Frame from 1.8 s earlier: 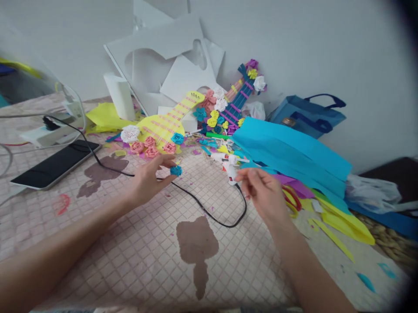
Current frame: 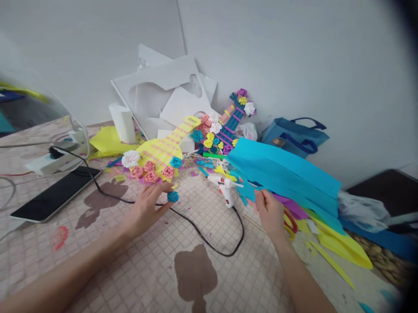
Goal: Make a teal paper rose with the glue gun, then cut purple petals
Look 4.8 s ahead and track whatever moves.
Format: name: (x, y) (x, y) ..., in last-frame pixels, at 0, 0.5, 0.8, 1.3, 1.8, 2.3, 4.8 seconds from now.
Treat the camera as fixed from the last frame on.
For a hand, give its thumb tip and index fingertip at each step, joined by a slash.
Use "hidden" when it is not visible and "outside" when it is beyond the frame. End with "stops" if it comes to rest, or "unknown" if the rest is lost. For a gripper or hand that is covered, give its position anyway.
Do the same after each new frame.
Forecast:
teal paper rose: (173, 197) (174, 202) (176, 203) (174, 203) (177, 203) (181, 200) (181, 201)
left hand: (170, 200)/(173, 188) (170, 206)/(173, 194) (172, 207)/(175, 193) (171, 206)/(174, 191) (173, 206)/(176, 191) (176, 203)/(183, 189) unknown
right hand: (257, 193)/(258, 204) (250, 196)/(251, 193) (248, 198)/(243, 186) (248, 194)/(251, 199) (251, 194)/(249, 187) (251, 196)/(247, 193) (229, 201)/(231, 196)

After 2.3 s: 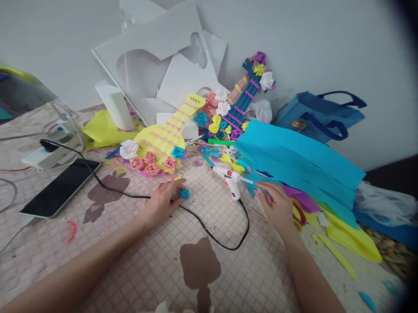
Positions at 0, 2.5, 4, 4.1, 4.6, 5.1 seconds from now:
white hot glue gun: (231, 178) (230, 178) (232, 195) stops
right hand: (260, 192)/(255, 187) (235, 196)/(238, 190) (233, 208)/(231, 204) (233, 209)/(232, 204) (240, 206)/(235, 208) (239, 208)/(237, 211)

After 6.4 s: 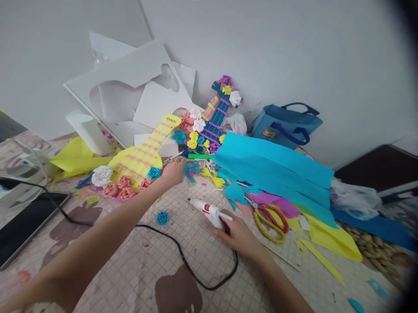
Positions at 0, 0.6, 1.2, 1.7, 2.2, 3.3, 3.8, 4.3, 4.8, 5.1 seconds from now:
white hot glue gun: (211, 212) (213, 210) (217, 203) stops
small purple paper scrap: hidden hidden hidden hidden hidden hidden (179, 180) (181, 179) (178, 188) (172, 206)
left hand: (189, 170)/(187, 164) (188, 168)/(188, 167) (166, 221)/(176, 201) (182, 180)/(190, 180) (183, 164)/(188, 159) (186, 173)/(188, 171) (172, 193)/(173, 197) (180, 194)/(184, 190) (175, 188)/(173, 187) (170, 203)/(169, 193)
right hand: (214, 231)/(214, 223) (218, 226)/(216, 220) (221, 219)/(220, 212) (222, 220)/(219, 210) (222, 221)/(219, 208) (222, 221)/(218, 210) (222, 219)/(219, 213) (221, 220)/(220, 214) (224, 216)/(221, 206) (268, 219)/(258, 229)

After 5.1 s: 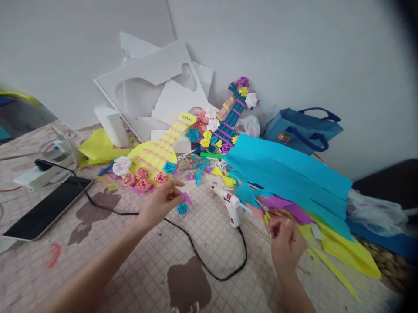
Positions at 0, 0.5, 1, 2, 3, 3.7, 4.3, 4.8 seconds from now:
small purple paper scrap: (187, 199) (191, 223) (190, 231) (193, 238) (198, 235) hidden hidden hidden
long purple paper strip: (287, 207) (287, 207) (287, 207) (282, 204) (288, 197) (269, 217) (247, 241) (240, 246)
yellow and red scissors: (271, 218) (271, 218) (271, 218) (271, 218) (271, 218) (271, 218) (271, 218) (280, 225)
left hand: (185, 196)/(184, 187) (191, 223)/(193, 212) (188, 224)/(190, 216) (193, 229)/(190, 228) (198, 225)/(197, 225) (240, 268)/(250, 254) (221, 263)/(221, 253) (210, 273)/(211, 261)
right hand: (282, 221)/(270, 230) (191, 229)/(200, 231) (196, 225)/(198, 234) (271, 222)/(280, 218) (310, 200)/(300, 195) unknown

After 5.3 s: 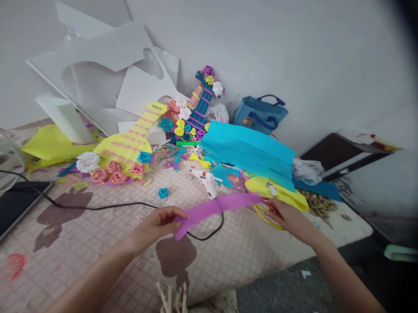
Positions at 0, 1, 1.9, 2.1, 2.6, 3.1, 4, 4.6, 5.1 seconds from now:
long purple paper strip: (217, 206) (200, 214) (191, 216) (193, 217) (193, 216) (193, 216) (194, 216) (185, 216) (189, 229)
yellow and red scissors: (265, 210) (195, 269) (163, 263) (163, 261) (162, 261) (165, 260) (158, 257) (186, 221) (208, 225)
left hand: (185, 224)/(188, 217) (161, 225)/(170, 208) (166, 236)/(178, 216) (167, 235)/(178, 215) (167, 234)/(178, 215) (166, 234)/(177, 214) (168, 237)/(178, 217) (164, 239)/(176, 217) (164, 246)/(181, 223)
right hand: (267, 211)/(265, 204) (219, 286)/(209, 286) (193, 286)/(196, 285) (194, 282)/(197, 282) (195, 277)/(201, 283) (193, 280)/(203, 282) (194, 272)/(201, 280) (212, 227)/(217, 221) (225, 226)/(226, 221)

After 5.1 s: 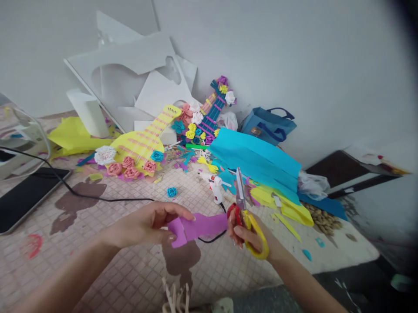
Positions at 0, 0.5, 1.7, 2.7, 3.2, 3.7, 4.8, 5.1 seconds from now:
long purple paper strip: (204, 226) (207, 238) hidden (217, 157) stops
yellow and red scissors: (244, 216) (228, 207) hidden (193, 198) (188, 188) (190, 188) (177, 206) (180, 207)
small purple paper rectangle: hidden hidden (161, 197) (177, 199) (172, 201) (173, 194) (159, 177) (159, 176)
left hand: (178, 240)/(194, 221) (189, 247)/(209, 229) (161, 198)/(169, 187) (178, 203)/(182, 186) (174, 195)/(171, 203) (172, 190)/(168, 198) (154, 176)/(152, 182) (153, 174)/(152, 181)
right hand: (235, 228)/(234, 224) (222, 230)/(218, 220) unknown

